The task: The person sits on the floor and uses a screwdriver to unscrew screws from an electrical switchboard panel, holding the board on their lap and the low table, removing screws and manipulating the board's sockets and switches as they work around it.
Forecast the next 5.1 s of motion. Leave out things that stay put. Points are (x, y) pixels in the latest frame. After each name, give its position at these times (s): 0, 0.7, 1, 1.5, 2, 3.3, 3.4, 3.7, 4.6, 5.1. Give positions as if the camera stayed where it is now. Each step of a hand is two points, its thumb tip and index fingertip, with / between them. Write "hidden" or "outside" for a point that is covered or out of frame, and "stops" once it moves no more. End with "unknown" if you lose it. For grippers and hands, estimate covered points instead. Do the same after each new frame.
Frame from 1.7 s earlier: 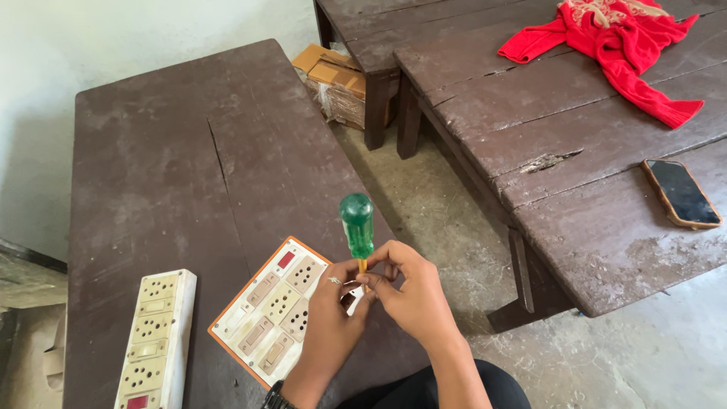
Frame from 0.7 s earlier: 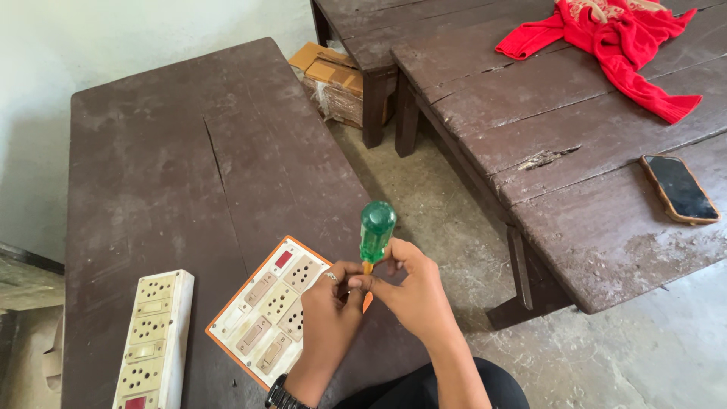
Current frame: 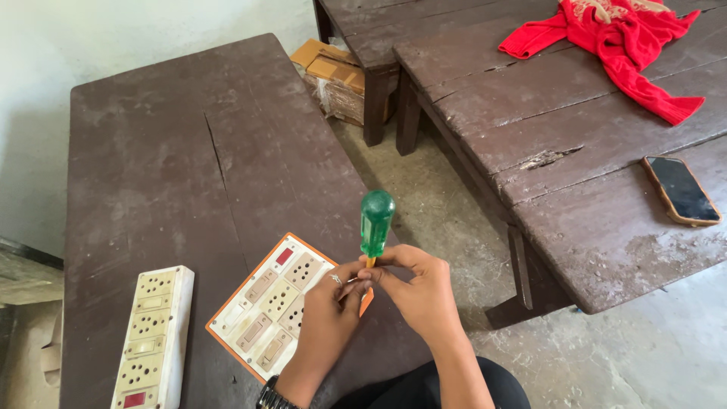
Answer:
left hand: (368, 281)/(366, 263) (361, 281)/(364, 261) (363, 280)/(363, 263) (361, 280)/(362, 262) (360, 280)/(364, 261) (360, 274)/(368, 262) (359, 277)/(370, 264) (361, 276)/(369, 261) (396, 238)/(362, 191) (387, 185)/(382, 244)
right hand: (366, 274)/(369, 260) (367, 274)/(367, 261) (365, 274)/(366, 262) (367, 272)/(367, 260) (366, 272)/(367, 260) (354, 263)/(370, 258) (354, 269)/(367, 253) (361, 274)/(355, 250) (363, 270)/(363, 258) (374, 280)/(370, 250)

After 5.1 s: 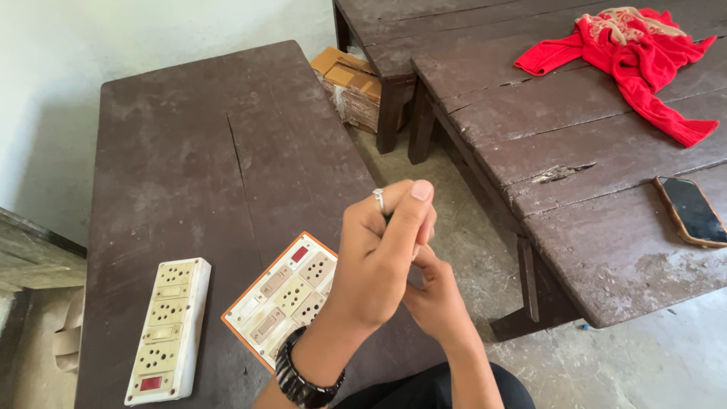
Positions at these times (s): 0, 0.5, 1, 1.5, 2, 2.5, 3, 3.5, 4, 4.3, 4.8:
green-handled screwdriver with yellow shaft: (391, 232) (398, 226) (402, 226) (396, 234) (391, 248) (391, 243) (398, 249) stops
left hand: (419, 187)/(410, 242) (444, 211)/(414, 196) (416, 227)/(438, 198) (418, 236)/(402, 197) (368, 243)/(418, 218) (408, 248)/(404, 210) (412, 254)/(414, 213) stops
right hand: (389, 280)/(387, 252) (390, 272)/(386, 254) (392, 275)/(393, 252) (387, 275)/(394, 263) (385, 274)/(390, 264) stops

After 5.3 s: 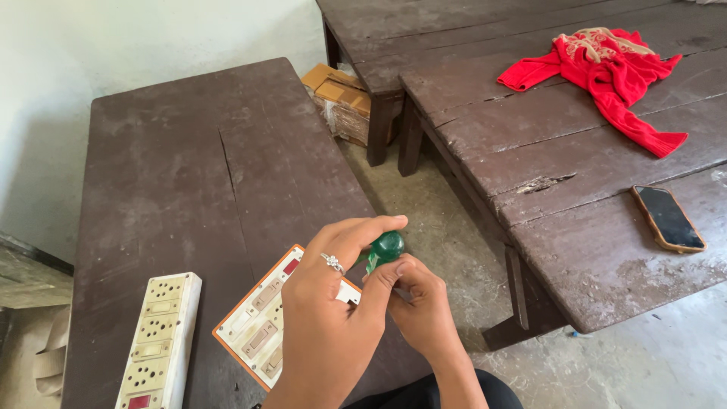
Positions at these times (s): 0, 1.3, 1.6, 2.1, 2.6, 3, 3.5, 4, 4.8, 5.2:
green-handled screwdriver with yellow shaft: (384, 252) (381, 251) (378, 249) (388, 250) (381, 230) (370, 240) (386, 231) (381, 237) (380, 228) (374, 239)
left hand: (396, 261)/(395, 223) (392, 261)/(391, 224) (389, 260)/(385, 223) (451, 260)/(413, 221) (434, 205)/(388, 237) (413, 234)/(372, 214) (396, 241)/(390, 205) (410, 242)/(382, 207) (386, 237)/(389, 207) (405, 242)/(391, 216)
right hand: (377, 284)/(375, 274) (377, 283)/(375, 275) (376, 283)/(375, 272) (382, 270)/(379, 267) (381, 288)/(377, 265) (377, 284)/(380, 263) (382, 284)/(382, 261) (383, 280)/(382, 264) (380, 281)/(376, 265) (380, 280)/(374, 266)

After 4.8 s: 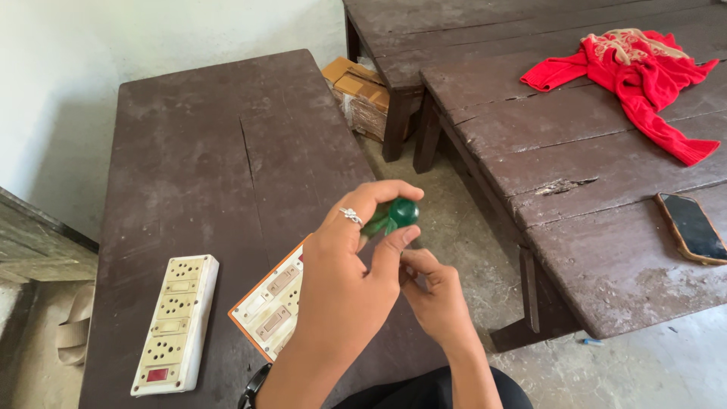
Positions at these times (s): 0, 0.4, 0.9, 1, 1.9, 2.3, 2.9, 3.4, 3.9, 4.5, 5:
green-handled screwdriver with yellow shaft: (399, 222) (393, 233) (403, 230) (400, 233) (396, 240) (397, 243) (474, 231) (470, 260) (466, 276) (452, 298) (407, 318)
square switchboard with orange rim: (286, 301) (286, 301) (286, 301) (286, 301) (286, 301) (286, 301) (286, 301) (286, 301) (286, 301) (286, 301) (221, 366)
left hand: (409, 230)/(414, 200) (429, 236)/(416, 209) (405, 236)/(406, 204) (399, 236)/(411, 202) (394, 233)/(415, 205) (418, 250)/(432, 215) (319, 384)/(313, 351) (228, 388)/(227, 374) (264, 373)/(266, 358) (286, 366)/(287, 352) unknown
right hand: (394, 275)/(390, 259) (393, 274)/(389, 260) (394, 275)/(391, 260) (392, 276)/(391, 261) (392, 275)/(393, 261) (393, 275)/(394, 262) (456, 246)/(452, 236) (459, 268)/(457, 261) (458, 279)/(456, 271) (461, 271)/(457, 280) (401, 302)/(401, 300)

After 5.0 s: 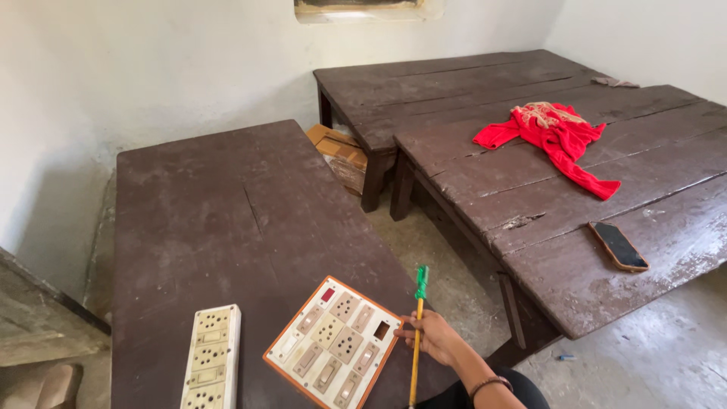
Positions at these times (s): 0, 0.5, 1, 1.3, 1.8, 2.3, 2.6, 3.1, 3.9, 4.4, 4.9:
green-handled screwdriver with yellow shaft: (418, 329) (413, 338) (414, 345) (409, 346) (422, 320) (421, 313) (431, 299) (465, 314) (460, 303) (458, 296) (452, 293)
square switchboard with orange rim: (335, 343) (327, 345) (328, 349) (326, 344) (326, 334) (323, 336) (316, 361) (308, 355) stops
right hand: (411, 316)/(410, 315) (404, 321)/(405, 321) (400, 320)/(402, 323) (395, 331)/(399, 329) (409, 302)/(415, 306) (406, 292)/(412, 298) (423, 278)/(424, 284) (473, 296)/(460, 299) (447, 304)/(446, 301) (443, 298)/(437, 298) (437, 296)/(432, 296)

